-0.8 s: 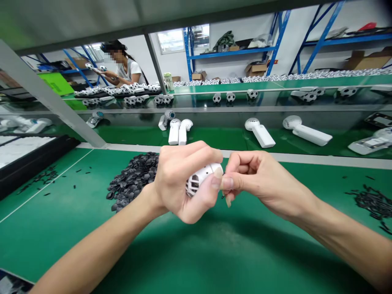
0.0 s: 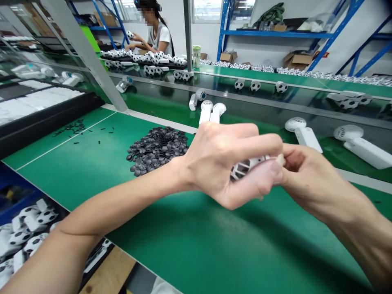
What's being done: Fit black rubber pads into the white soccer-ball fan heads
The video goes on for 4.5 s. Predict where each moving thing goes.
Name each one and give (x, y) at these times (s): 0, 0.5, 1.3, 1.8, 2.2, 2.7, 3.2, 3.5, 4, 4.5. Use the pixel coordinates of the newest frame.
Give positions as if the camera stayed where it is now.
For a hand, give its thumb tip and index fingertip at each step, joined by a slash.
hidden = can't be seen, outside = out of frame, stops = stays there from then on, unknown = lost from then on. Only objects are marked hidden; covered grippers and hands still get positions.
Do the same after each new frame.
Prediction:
white soccer-ball handheld fan: (250, 168) (221, 130) (229, 152) (229, 151) (229, 150) (229, 149) (238, 155) (243, 168) (238, 174) (234, 178)
black pentagonal rubber pad: hidden (233, 126) (245, 158) (243, 155) (240, 152) (234, 154) (261, 171) (270, 189) hidden hidden
black pentagonal rubber pad: hidden hidden hidden (244, 157) (253, 140) (264, 132) (258, 157) (262, 171) hidden hidden
left hand: (273, 160)/(268, 176) (261, 93)/(241, 115) (263, 134)/(248, 141) (257, 130)/(245, 140) (253, 123)/(241, 140) (251, 119)/(241, 141) (254, 179)/(258, 156) (255, 204)/(285, 167) (259, 224)/(267, 198) (263, 208)/(266, 213)
right hand: (257, 168)/(259, 177) (242, 153)/(244, 162) (240, 168)/(234, 173) (239, 156)/(234, 163) (256, 138)/(254, 141) (266, 128)/(274, 137) (254, 165)/(262, 167) (259, 179)/(263, 176) (267, 213)/(274, 196) (286, 252)/(276, 203)

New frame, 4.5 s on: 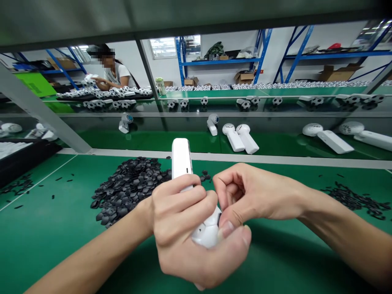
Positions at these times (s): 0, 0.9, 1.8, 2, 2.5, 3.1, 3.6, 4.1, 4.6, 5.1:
white soccer-ball handheld fan: (194, 200) (203, 216) (198, 204) (205, 203) (206, 202) (219, 149) (181, 130) (172, 126) (177, 129) (183, 132)
black pentagonal rubber pad: hidden hidden (216, 201) (226, 209) hidden hidden (185, 159) (183, 155) (190, 158) (195, 160)
black pentagonal rubber pad: hidden hidden hidden hidden hidden hidden hidden (199, 182) (203, 180) (204, 157)
left hand: (221, 220)/(223, 226) (224, 226)/(208, 234) (235, 278)/(220, 212) (243, 264)/(224, 219) (231, 255)/(204, 218) (220, 152)/(230, 157) (196, 135)/(195, 138) (186, 131)/(186, 136) (194, 131)/(193, 138) (206, 141)/(198, 146)
right hand: (226, 261)/(229, 213) outside/(237, 232) (213, 164)/(194, 192) (216, 186)/(201, 194) (212, 212)/(211, 191) (209, 192)/(224, 162) (214, 170)/(215, 167) (203, 186)/(205, 186) (209, 181)/(208, 187) (204, 161)/(204, 166)

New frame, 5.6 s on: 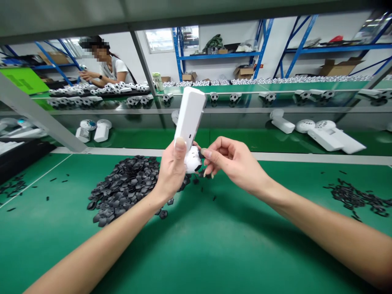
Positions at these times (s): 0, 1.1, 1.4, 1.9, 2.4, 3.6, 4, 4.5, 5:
white soccer-ball handheld fan: (189, 132) (210, 148) (211, 147) (221, 157) (191, 131) (217, 126) stops
white soccer-ball handheld fan: (102, 130) (102, 130) (102, 130) (102, 130) (102, 130) (143, 122) (146, 120) (185, 133) (196, 156)
black pentagonal rubber pad: (201, 154) hidden hidden hidden (191, 160) hidden hidden hidden hidden
black pentagonal rubber pad: hidden hidden hidden hidden hidden (209, 175) (207, 173) (210, 159) (216, 146)
left hand: (184, 137)/(197, 151) (211, 160)/(195, 165) (213, 161)/(193, 167) (229, 173)/(201, 173) (174, 126)/(201, 153) (153, 107)/(152, 110) (157, 105)/(156, 110) (190, 97)/(194, 115) (210, 125)/(205, 134)
right hand: (194, 154)/(209, 158) (193, 179)/(205, 170) (193, 184)/(201, 172) (201, 185)/(202, 175) (193, 182)/(218, 178) (210, 169)/(207, 167) (206, 172)/(203, 170) (207, 157)/(209, 158) (215, 148)/(211, 143)

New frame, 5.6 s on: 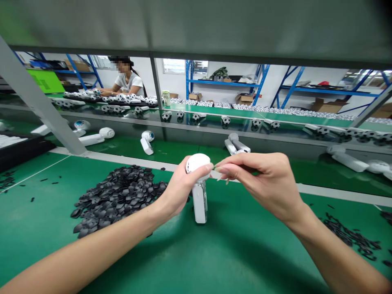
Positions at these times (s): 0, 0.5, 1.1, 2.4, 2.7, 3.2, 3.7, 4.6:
white soccer-ball handheld fan: (199, 185) (203, 187) (203, 185) (203, 186) (203, 186) (204, 188) (205, 194) (189, 177)
black pentagonal rubber pad: (215, 167) (218, 169) (215, 167) (211, 172) (206, 171) hidden hidden (191, 157)
left hand: (214, 163)/(205, 163) (221, 171)/(210, 163) (212, 160)/(207, 160) (204, 158)/(205, 160) (215, 170)/(203, 161) (219, 178)/(210, 167) (224, 189)/(217, 174) (206, 158)/(197, 150)
right hand: (219, 166)/(216, 176) (217, 168)/(223, 168) (215, 171)/(209, 173) (207, 172)/(213, 177) (207, 174)/(209, 178) (204, 184)/(199, 154) (203, 203)/(196, 161) (206, 172)/(205, 161)

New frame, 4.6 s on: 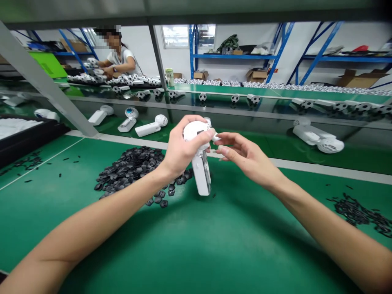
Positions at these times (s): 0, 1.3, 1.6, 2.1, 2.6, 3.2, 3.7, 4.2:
white soccer-ball handheld fan: (199, 154) (175, 135) (181, 143) (195, 154) (198, 165) (200, 172) (201, 172) (205, 176)
black pentagonal rubber pad: (201, 132) (174, 114) (184, 124) hidden hidden hidden hidden hidden
black pentagonal rubber pad: hidden (198, 176) (198, 174) (206, 153) (206, 156) (207, 154) (205, 155) (208, 151)
left hand: (217, 134)/(207, 126) (177, 96)/(176, 104) (190, 108)/(186, 115) (209, 125)/(203, 131) (205, 129)/(201, 132) (209, 131)/(206, 136) (207, 131)/(205, 135) (210, 133)/(208, 140)
right hand: (217, 149)/(214, 140) (197, 176)/(200, 178) (207, 173)/(201, 183) (210, 154)/(211, 160) (210, 157)/(211, 161) (208, 158)/(211, 160) (209, 158)/(211, 162) (210, 154)/(213, 159)

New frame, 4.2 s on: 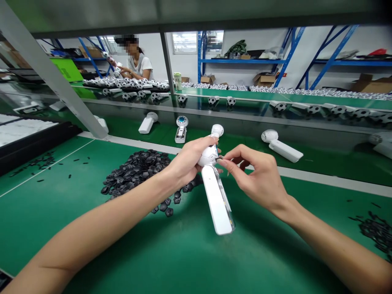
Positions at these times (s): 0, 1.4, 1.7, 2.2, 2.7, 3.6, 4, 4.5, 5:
white soccer-ball handheld fan: (214, 185) (219, 194) (219, 199) (224, 207) (226, 214) (214, 197) (200, 159) (205, 162) (205, 163)
black pentagonal rubber pad: (219, 158) hidden hidden (231, 184) (223, 174) (215, 167) (205, 140) hidden hidden
black pentagonal rubber pad: hidden hidden hidden hidden hidden hidden (217, 180) (212, 179) (221, 168)
left hand: (221, 139)/(218, 146) (231, 147)/(225, 154) (241, 157)/(230, 161) (241, 156)/(235, 162) (236, 140)/(237, 153) (231, 139)/(225, 147) (218, 121)/(208, 128) (225, 137)/(214, 140) (223, 138)/(215, 143)
right hand: (220, 161)/(224, 167) (216, 171)/(230, 155) (215, 177)/(229, 168) (224, 191)/(236, 179) (232, 157)/(219, 152) (232, 155)/(221, 155) (222, 182)/(219, 180) (218, 178)/(220, 177) (218, 173)/(215, 170)

